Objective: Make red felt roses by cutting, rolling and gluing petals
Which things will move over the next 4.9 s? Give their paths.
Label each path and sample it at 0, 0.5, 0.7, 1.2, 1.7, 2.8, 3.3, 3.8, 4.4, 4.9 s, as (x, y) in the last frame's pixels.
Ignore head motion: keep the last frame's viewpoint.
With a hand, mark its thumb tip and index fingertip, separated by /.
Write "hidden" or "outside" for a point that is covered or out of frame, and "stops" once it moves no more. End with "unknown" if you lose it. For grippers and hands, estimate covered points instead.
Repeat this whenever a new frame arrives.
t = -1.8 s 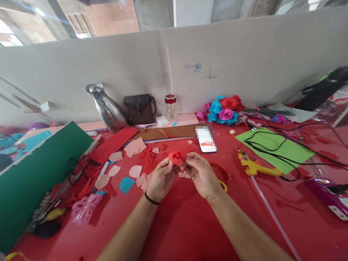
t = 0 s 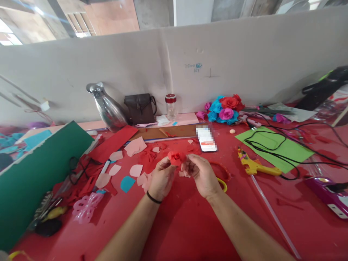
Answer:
red felt rose: (176, 158) (175, 157) (175, 158) (175, 160) (175, 161) (178, 163) (178, 161) (177, 161) (169, 154) (173, 153)
right hand: (188, 157)/(185, 167) (184, 159)/(186, 166) (185, 159)/(186, 165) (183, 165)/(186, 171) (181, 165)/(184, 171) (188, 156)/(190, 168) (190, 156)/(186, 157) (186, 158)/(188, 166) (178, 165)/(176, 162) (177, 164)/(176, 166)

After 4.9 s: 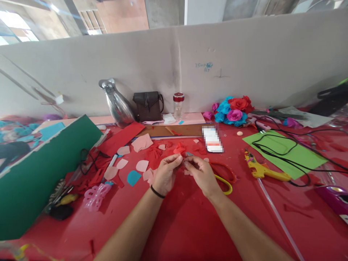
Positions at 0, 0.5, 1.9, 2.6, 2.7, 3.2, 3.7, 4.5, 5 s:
red felt rose: (179, 151) (180, 153) (177, 163) (179, 150) (179, 151) (175, 153) (163, 143) (143, 140) (165, 143)
left hand: (184, 159)/(182, 161) (183, 160)/(183, 161) (182, 169)/(183, 171) (185, 160)/(185, 161) (184, 160)/(184, 159) (179, 157)/(178, 157) (168, 150)/(164, 152) (151, 145)/(149, 151) (180, 158)/(177, 155)
right hand: (183, 162)/(182, 164) (182, 164)/(183, 166) (182, 166)/(180, 170) (183, 162)/(180, 163) (184, 161)/(181, 163) (183, 164)/(181, 165) (181, 169)/(177, 172) (184, 165)/(183, 168) (187, 160)/(189, 163)

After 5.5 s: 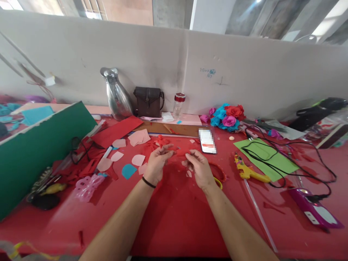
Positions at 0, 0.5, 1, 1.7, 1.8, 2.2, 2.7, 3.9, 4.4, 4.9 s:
red felt rose: (160, 139) (159, 139) (163, 142) (169, 142) (170, 144) (176, 148) hidden hidden hidden hidden
red felt petal: (181, 153) (176, 155) (176, 153) (184, 154) (183, 158) (184, 170) (185, 185) (182, 190) (184, 190) (187, 190)
yellow hot glue gun: (246, 170) (246, 170) (246, 170) (246, 170) (246, 170) (243, 169) (251, 173) (209, 193) (212, 193) (216, 193)
left hand: (175, 150)/(173, 146) (177, 151)/(171, 153) (176, 150)/(170, 152) (186, 158)/(183, 155) (188, 160)/(184, 159) (187, 167)/(181, 166) (188, 182)/(184, 178) (184, 185)/(185, 183) stops
right hand: (185, 154)/(186, 156) (190, 152)/(191, 153) (173, 165)/(172, 165) (181, 160)/(182, 162) (181, 163)/(184, 167) (243, 175)/(237, 167) (247, 179)/(244, 173) (205, 202)/(205, 207) (209, 201)/(207, 206) (211, 201)/(214, 206)

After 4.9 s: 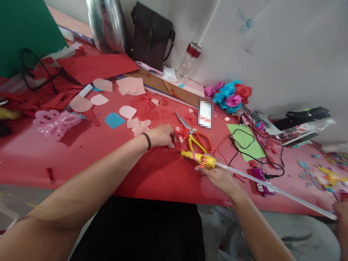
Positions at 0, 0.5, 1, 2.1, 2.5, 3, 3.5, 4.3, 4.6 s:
red felt rose: hidden hidden (177, 112) (182, 119) (183, 109) (178, 103) (181, 111) (182, 105) (180, 108)
red felt petal: (175, 153) (174, 151) (181, 135) hidden hidden (199, 114) (200, 112) (198, 114) (196, 113)
yellow hot glue gun: (203, 159) (213, 158) (223, 157) (231, 151) stops
left hand: (172, 147)/(174, 146) (172, 147)/(172, 145) (179, 133)/(175, 131) (178, 130)/(180, 120) (183, 122)/(177, 118) (185, 111)/(178, 116) (185, 119)/(181, 117) (184, 115)/(180, 117) (182, 117)/(179, 117)

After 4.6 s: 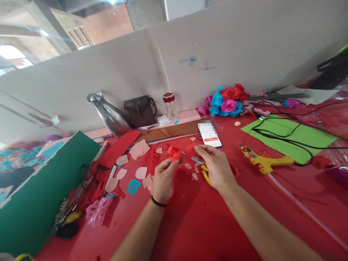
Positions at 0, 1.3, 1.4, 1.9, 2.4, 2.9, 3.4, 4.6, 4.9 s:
red felt petal: (189, 149) (188, 153) (187, 153) (187, 154) (187, 152) (186, 156) (187, 158) hidden hidden
left hand: (179, 160)/(178, 160) (183, 161)/(182, 158) (183, 161)/(183, 158) (182, 161)/(181, 159) (183, 162)/(180, 159) (185, 164)/(182, 161) (183, 165)/(182, 163) (180, 160)/(179, 160) (178, 160)/(177, 160)
right hand: (194, 147)/(195, 149) (191, 148)/(189, 152) (191, 149)/(189, 152) (190, 150)/(189, 153) (192, 153)/(188, 153) (183, 160)/(183, 158) (182, 162)/(184, 162) (185, 156)/(185, 158) (184, 157)/(181, 158)

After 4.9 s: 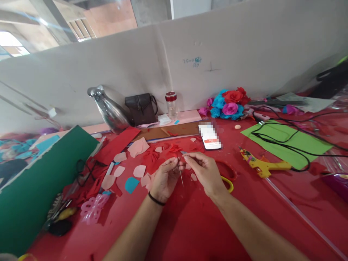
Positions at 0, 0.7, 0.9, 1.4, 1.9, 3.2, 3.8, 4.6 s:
red felt rose: (176, 151) (181, 157) (181, 158) (183, 160) (181, 160) (185, 165) (179, 160) (174, 156)
left hand: (178, 160)/(178, 160) (186, 167)/(182, 163) (186, 168)/(184, 166) (187, 170)/(186, 170) (186, 169)/(184, 167) (188, 171)/(186, 171) (184, 166)/(181, 164) (179, 161)/(176, 157)
right hand: (185, 157)/(182, 158) (182, 163)/(180, 167) (181, 164)/(182, 167) (182, 167)/(182, 167) (185, 167)/(181, 162) unknown

